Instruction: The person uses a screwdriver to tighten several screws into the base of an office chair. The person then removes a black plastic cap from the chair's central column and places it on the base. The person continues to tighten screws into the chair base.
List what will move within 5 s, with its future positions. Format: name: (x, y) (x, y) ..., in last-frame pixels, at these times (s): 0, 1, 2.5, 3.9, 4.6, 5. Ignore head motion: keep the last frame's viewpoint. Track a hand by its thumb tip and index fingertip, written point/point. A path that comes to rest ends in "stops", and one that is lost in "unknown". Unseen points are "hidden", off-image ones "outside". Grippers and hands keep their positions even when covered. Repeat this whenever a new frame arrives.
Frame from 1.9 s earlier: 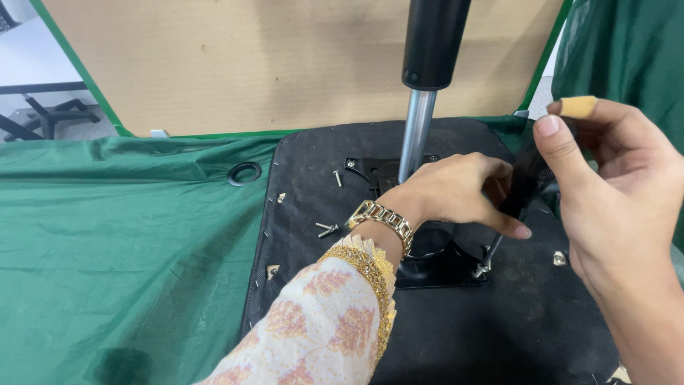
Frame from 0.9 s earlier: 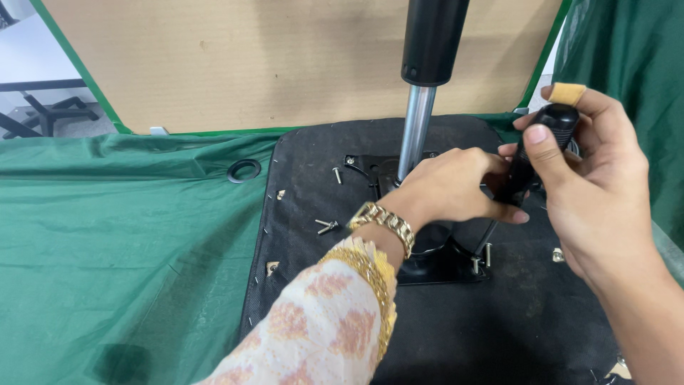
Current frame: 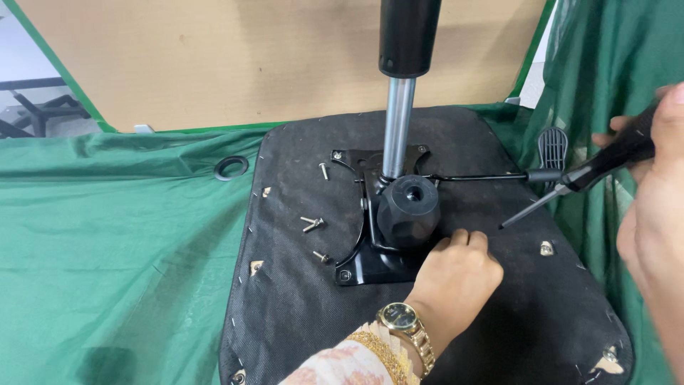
black-handled screwdriver: (604, 163) (588, 184) (258, 118) (343, 88) (336, 76) (324, 84)
left hand: (471, 275)/(471, 271) (456, 296)/(458, 284) (319, 223)/(317, 182) (326, 164)/(351, 141) (327, 175)/(345, 140) (319, 177)/(329, 149)
right hand: (675, 110)/(646, 107) (637, 99)/(627, 91) (242, 90)/(253, 49) (340, 85)/(352, 30) (325, 41)/(328, 22) (320, 48)/(318, 27)

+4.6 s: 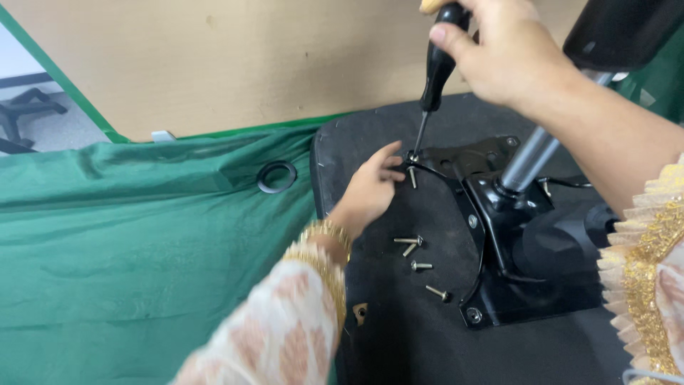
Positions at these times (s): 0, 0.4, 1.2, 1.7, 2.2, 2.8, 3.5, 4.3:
black-handled screwdriver: (437, 75) (425, 86) (428, 90) (418, 87) (426, 77) (426, 81) stops
left hand: (386, 185)/(401, 143) (375, 189)/(382, 155) (431, 94)/(420, 78) (422, 101)/(411, 83) (428, 92)/(417, 61) (442, 82)/(428, 50) (440, 56)/(433, 47) (433, 76)/(407, 46)
right hand: (429, 32)/(430, 6) (422, 41)/(423, 13) (404, 47)/(431, 15) (404, 49)/(415, 23) (440, 18)/(437, 16) (418, 16)/(428, 13) (428, 16)/(432, 12) (424, 26)/(427, 8)

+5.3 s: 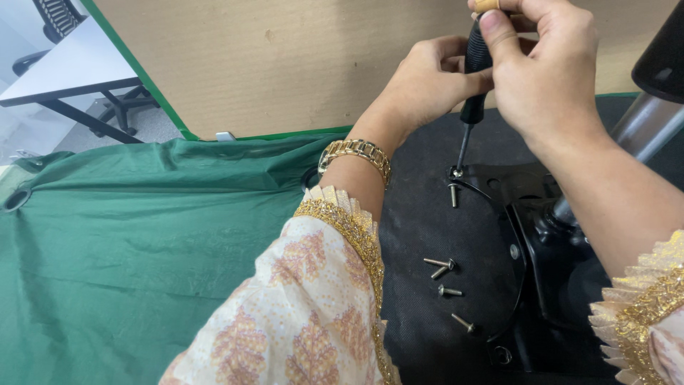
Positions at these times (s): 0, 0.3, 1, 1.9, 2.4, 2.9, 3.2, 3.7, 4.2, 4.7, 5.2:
left hand: (494, 78)/(481, 63) (492, 84)/(460, 59) (490, 65)/(472, 56) (492, 54)/(470, 24) (489, 68)/(465, 47) (490, 51)/(472, 9) (487, 58)/(469, 28) (488, 60)/(462, 30) (488, 85)/(467, 68) (490, 62)/(456, 13) (488, 56)/(478, 28)
right hand: (483, 12)/(472, 3) (477, 19)/(478, 13) (491, 16)/(479, 12) (481, 22)/(480, 15) (481, 9)/outside (480, 11)/(473, 3) (468, 19)/(471, 11) (477, 13)/(482, 9) (479, 17)/(467, 7) (479, 17)/(465, 4) (483, 10)/(478, 5)

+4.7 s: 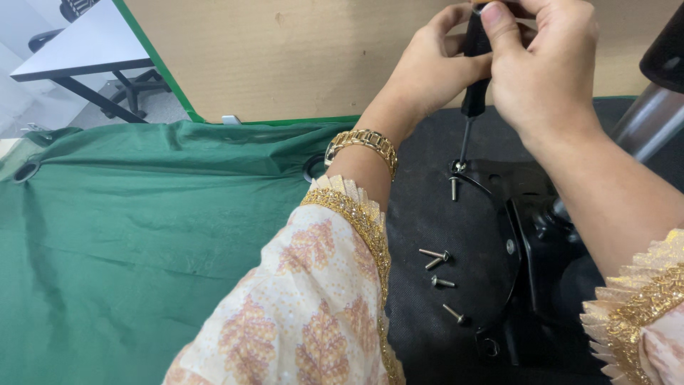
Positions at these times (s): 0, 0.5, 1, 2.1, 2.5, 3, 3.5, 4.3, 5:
left hand: (501, 58)/(471, 7) (499, 52)/(492, 24) (496, 60)/(476, 45) (494, 59)/(493, 41) (500, 66)/(486, 50) (504, 63)/(487, 49) (506, 57)/(501, 49) (501, 54)/(496, 25) (502, 57)/(499, 20)
right hand: (492, 9)/outside (496, 2)/outside (489, 6)/(482, 1) (484, 10)/(487, 9) (478, 13)/(496, 4) (481, 10)/(487, 9) outside/(486, 4) (481, 16)/(489, 22) (491, 6)/(493, 15)

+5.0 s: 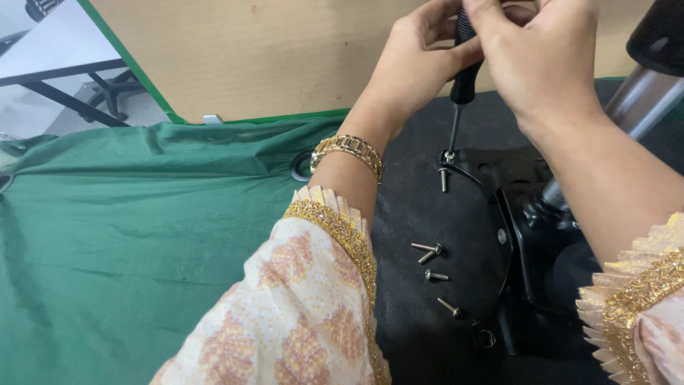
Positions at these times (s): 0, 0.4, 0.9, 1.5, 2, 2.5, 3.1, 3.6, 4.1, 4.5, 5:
left hand: (484, 42)/(478, 4) (486, 45)/(479, 32) (479, 35)/outside (484, 50)/(462, 24) (485, 48)/(467, 11) (476, 44)/(469, 20) (491, 39)/(477, 9) (480, 51)/(467, 38) (481, 60)/(466, 55) (486, 35)/(482, 11) (494, 35)/(484, 7)
right hand: outside outside outside outside outside outside outside outside (462, 4)/outside outside outside

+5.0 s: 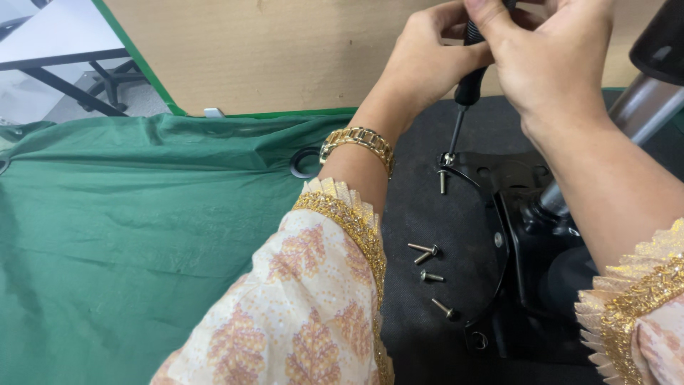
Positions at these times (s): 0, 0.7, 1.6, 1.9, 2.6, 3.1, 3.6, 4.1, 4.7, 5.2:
black-handled screwdriver: (471, 75) (472, 73) (469, 70) (464, 77) (466, 76) (467, 70) (468, 86) (490, 52) (483, 54) (455, 47)
left hand: (497, 43)/(488, 14) (492, 41)/(485, 15) (494, 31)/(483, 3) (489, 48)/(477, 21) (492, 58)/(464, 31) (491, 49)/(461, 21) (489, 68)/(464, 48) (458, 142)/(454, 110) (451, 177)/(438, 174) (412, 191)/(412, 179)
right hand: outside outside outside/(490, 2) unknown

